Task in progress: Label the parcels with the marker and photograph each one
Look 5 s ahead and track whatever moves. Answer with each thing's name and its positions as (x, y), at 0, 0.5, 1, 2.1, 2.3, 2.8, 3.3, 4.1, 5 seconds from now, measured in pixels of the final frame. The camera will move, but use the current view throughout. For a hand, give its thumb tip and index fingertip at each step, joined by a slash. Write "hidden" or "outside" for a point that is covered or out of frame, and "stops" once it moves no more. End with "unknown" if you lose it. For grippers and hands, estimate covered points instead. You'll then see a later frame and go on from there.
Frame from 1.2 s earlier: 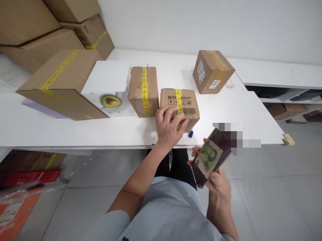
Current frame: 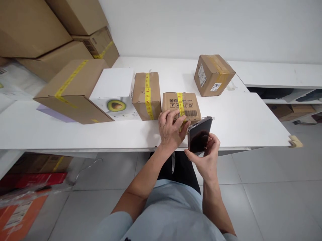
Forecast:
smartphone in clear case: (200, 136) (203, 135) (204, 131) (202, 129) (203, 128) (227, 126) (233, 128) (239, 130) (239, 130)
small Centrum cardboard box with yellow tape: (182, 110) (182, 110) (182, 110) (182, 110) (182, 110) (182, 110) (182, 110) (183, 114) (175, 99)
white marker with blue cap: (193, 139) (193, 139) (193, 139) (193, 139) (193, 139) (193, 139) (193, 139) hidden (191, 117)
left hand: (188, 121)/(185, 118) (187, 122)/(185, 118) (188, 122)/(186, 118) (185, 121)/(184, 117) (186, 121)/(185, 116) (188, 121)/(185, 117) (187, 123)/(185, 117) (183, 135)/(184, 129) (174, 125)/(177, 116)
right hand: (186, 148)/(206, 133) (187, 146)/(209, 131) (187, 140)/(211, 127) (187, 138)/(207, 125) (187, 137)/(208, 125) (212, 132)/(233, 126) (224, 132)/(237, 132) (196, 130)/(199, 123) (187, 99)/(183, 104)

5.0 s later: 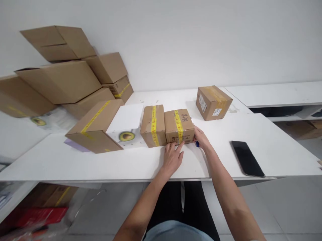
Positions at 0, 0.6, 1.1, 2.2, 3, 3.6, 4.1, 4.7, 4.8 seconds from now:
long cardboard box printed BOPP: (213, 103) (213, 103) (211, 101) (211, 142) (212, 148) (213, 157) (198, 151) (212, 164) (208, 164)
white marker with blue cap: (197, 143) (219, 94) (222, 94) (242, 169) (241, 192) (228, 189) (252, 187) (277, 185) (280, 186)
left hand: (181, 151)/(183, 142) (181, 150)/(184, 146) (182, 150)/(185, 148) (194, 165)/(184, 145) (190, 158)/(186, 148) (176, 157)/(175, 153) (171, 181)/(163, 158) (177, 201)/(170, 163) (176, 203)/(167, 159)
right hand: (190, 125)/(188, 129) (207, 105)/(227, 93) (208, 106)/(223, 98) (224, 163)/(229, 152) (220, 181)/(227, 162) (220, 187)/(208, 159) unknown

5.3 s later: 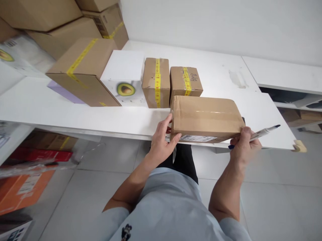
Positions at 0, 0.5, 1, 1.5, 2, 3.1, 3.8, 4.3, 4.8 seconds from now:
smartphone in clear case: (241, 125) (241, 125) (241, 125) (241, 125) (241, 125) (241, 125) (241, 125) (242, 128) (248, 156)
long cardboard box printed BOPP: (207, 119) (209, 112) (209, 110) (211, 108) stops
white marker with blue cap: (257, 135) (254, 117) (273, 128) (251, 127) (257, 124) (272, 124) (229, 123) stops
left hand: (179, 133)/(171, 114) (192, 139)/(189, 126) (199, 134)/(196, 122) (201, 133)/(200, 121) (200, 133)/(199, 124) (199, 132)/(199, 123) (201, 131)/(200, 123) (203, 131)/(201, 122) (204, 131)/(202, 122)
right hand: (247, 127)/(237, 133) (246, 115)/(243, 110) outside/(277, 123) (219, 117)/(220, 116) (221, 121)/(216, 125) (254, 117)/(246, 125) (226, 122)/(235, 123) (231, 132)/(242, 135) (224, 166)/(231, 145)

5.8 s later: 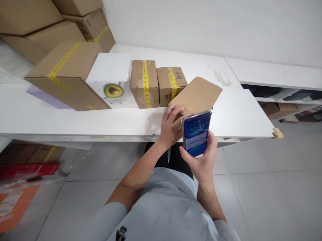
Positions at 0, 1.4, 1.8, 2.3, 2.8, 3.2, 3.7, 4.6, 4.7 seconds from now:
smartphone in clear case: (197, 134) (191, 129) (197, 126) (238, 120) (235, 117) (235, 122) stops
long cardboard box printed BOPP: (197, 99) (198, 98) (197, 97) (196, 102) (195, 102) (197, 101) (205, 97) (195, 79) (194, 80)
white marker with blue cap: (212, 108) (212, 108) (212, 108) (212, 108) (212, 108) (213, 110) (225, 102) (212, 78) (212, 78)
left hand: (186, 123)/(189, 117) (188, 124)/(186, 114) (187, 125)/(188, 115) (191, 127)/(189, 117) (194, 129)/(189, 116) (194, 127)/(189, 116) (198, 117)/(207, 109) (190, 105)/(196, 97) (189, 104)/(194, 97)
right hand: (181, 147)/(205, 128) (179, 140)/(201, 123) (184, 138)/(208, 121) (226, 126)/(243, 124) (226, 117)/(234, 119) (210, 119)/(211, 115) (209, 120)/(211, 117) (203, 93)/(204, 96) (203, 92)/(204, 96)

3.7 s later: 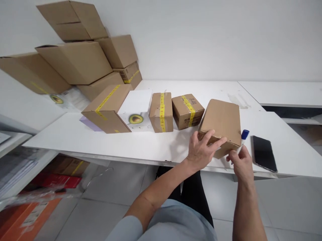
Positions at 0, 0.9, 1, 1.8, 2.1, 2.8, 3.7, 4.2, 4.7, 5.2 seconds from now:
small Centrum cardboard box with yellow tape: (187, 111) (187, 111) (187, 111) (187, 111) (183, 104) (187, 109) (199, 138) (195, 139) stops
long cardboard box printed BOPP: (220, 126) (208, 108) (208, 108) (214, 110) (211, 109) (204, 101) stops
white marker with blue cap: (241, 144) (225, 113) (225, 114) (238, 111) (233, 107) (209, 110) (216, 138) (230, 146) (214, 143) (253, 160)
left hand: (214, 145)/(224, 138) (205, 131)/(211, 123) (204, 130)/(209, 124) (211, 139)/(215, 126) (189, 115)/(189, 110) (188, 128)/(190, 118) (181, 155)/(179, 138) (175, 149)/(173, 137) (186, 150)/(185, 148) (182, 154)/(183, 148)
right hand: (227, 149)/(230, 146) (218, 120)/(220, 122) (219, 119)/(220, 122) (224, 120)/(243, 114) (216, 119)/(236, 107) (201, 119)/(200, 123) (215, 149)/(213, 142) (224, 152)/(219, 149) (214, 149)/(215, 149) (264, 158)/(253, 157)

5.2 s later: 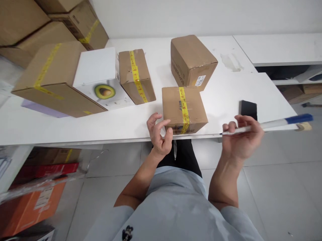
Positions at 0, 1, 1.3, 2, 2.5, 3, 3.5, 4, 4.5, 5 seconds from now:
small Centrum cardboard box with yellow tape: (184, 110) (183, 110) (182, 106) (180, 108) (178, 105) (177, 109) (176, 111) (175, 110) (173, 109) (172, 110)
white marker with blue cap: (267, 125) (233, 129) (221, 131) (218, 134) (217, 135) (211, 138) (221, 136) (228, 123) (212, 118) (211, 119)
left hand: (169, 129)/(169, 122) (158, 118)/(161, 110) (160, 125)/(158, 110) (159, 123)/(158, 111) (155, 124)/(155, 109) (164, 139)/(160, 120) (166, 132)/(157, 123) (164, 131)/(166, 128) stops
right hand: (253, 120)/(242, 121) (220, 116)/(223, 112) (202, 121)/(212, 115) unknown

